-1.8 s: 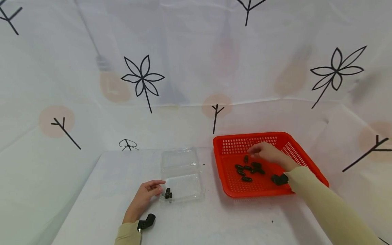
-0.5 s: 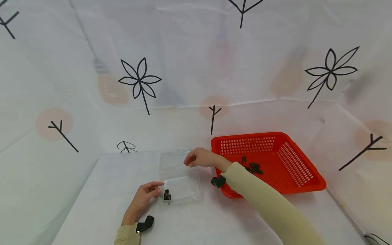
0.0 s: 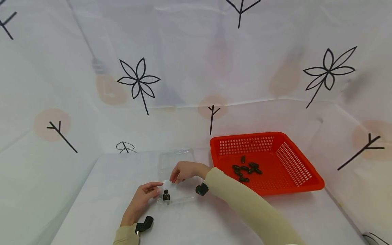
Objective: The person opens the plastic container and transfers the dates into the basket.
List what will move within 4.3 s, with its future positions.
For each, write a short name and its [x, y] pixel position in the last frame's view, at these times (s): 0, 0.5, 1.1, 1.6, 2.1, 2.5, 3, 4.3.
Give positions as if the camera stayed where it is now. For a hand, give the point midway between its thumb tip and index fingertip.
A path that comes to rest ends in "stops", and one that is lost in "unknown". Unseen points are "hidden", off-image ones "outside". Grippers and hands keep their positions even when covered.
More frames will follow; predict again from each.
dark oval date: [165, 195] [165, 196] [164, 197] [168, 196] [178, 186] [196, 170] [224, 160] [240, 163]
right hand: [178, 183] [172, 195] [169, 197] [173, 195] [183, 182] [201, 166] [231, 158] [248, 161]

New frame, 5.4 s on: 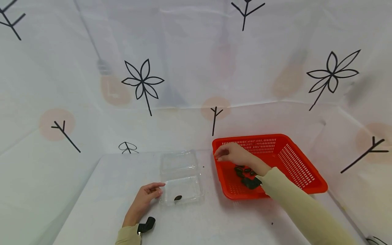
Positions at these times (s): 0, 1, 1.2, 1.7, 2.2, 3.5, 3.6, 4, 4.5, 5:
dark oval date: [178, 198] [178, 198] [178, 198] [176, 199] [176, 199] [174, 198] [174, 196] [182, 185] [209, 169] [238, 166]
right hand: [222, 159] [190, 179] [187, 186] [183, 198] [182, 200] [178, 199] [179, 198] [186, 186] [213, 170] [243, 166]

